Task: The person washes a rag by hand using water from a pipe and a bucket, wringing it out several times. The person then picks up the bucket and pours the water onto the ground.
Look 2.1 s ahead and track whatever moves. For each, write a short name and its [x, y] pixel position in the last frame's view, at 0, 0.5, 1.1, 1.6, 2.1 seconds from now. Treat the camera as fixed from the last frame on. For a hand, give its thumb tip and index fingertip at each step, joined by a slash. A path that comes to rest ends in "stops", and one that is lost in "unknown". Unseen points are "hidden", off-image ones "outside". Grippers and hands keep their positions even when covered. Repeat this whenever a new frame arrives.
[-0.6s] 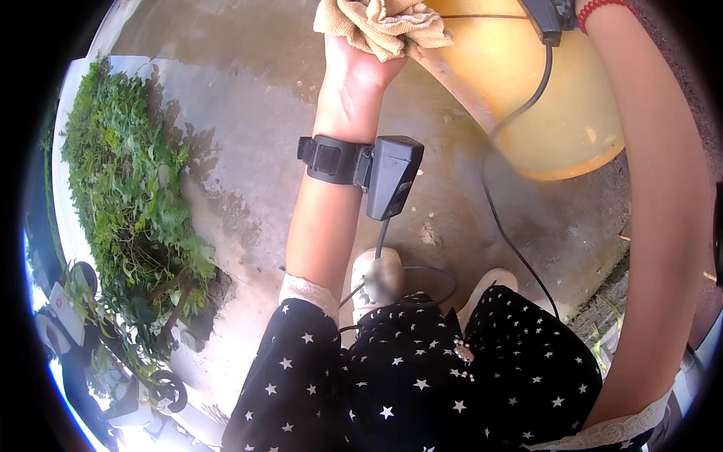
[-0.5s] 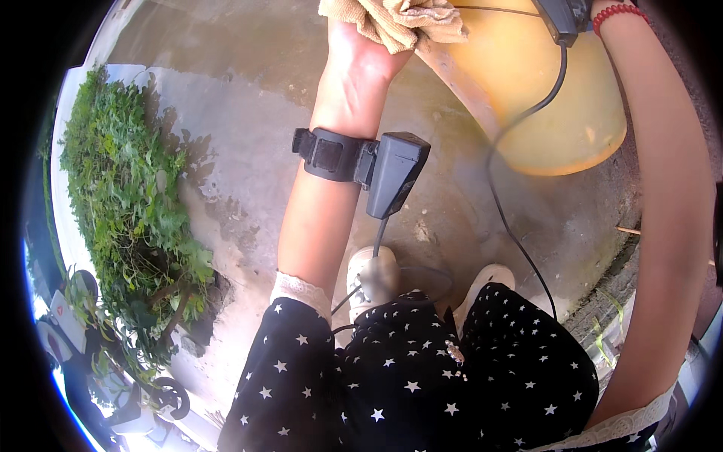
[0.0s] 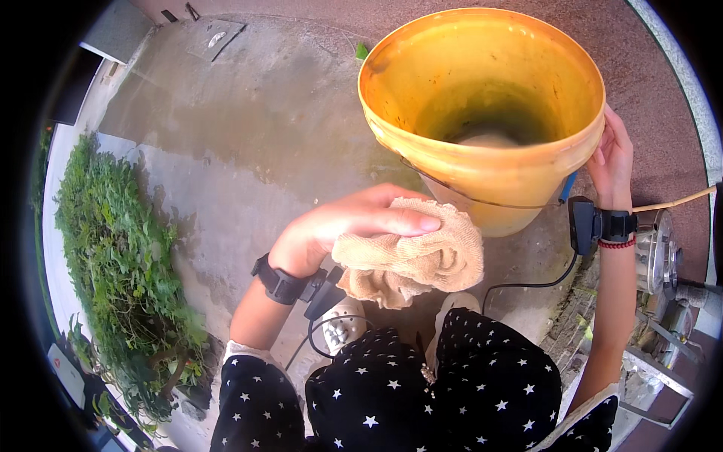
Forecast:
beige rag: [412, 253] [368, 245] [383, 241] [358, 218] [274, 251]
yellow plastic bucket: [482, 119] [530, 156] [536, 167] [531, 165] [659, 59]
left hand: [438, 223]/[449, 219] [365, 210]/[378, 199] [385, 210]/[401, 212] [360, 189]/[364, 204] [325, 209]/[227, 180]
right hand: [608, 108]/[592, 104] [619, 199]/[606, 185] [619, 205]/[606, 192] [549, 261]/[539, 268] [582, 341]/[579, 346]

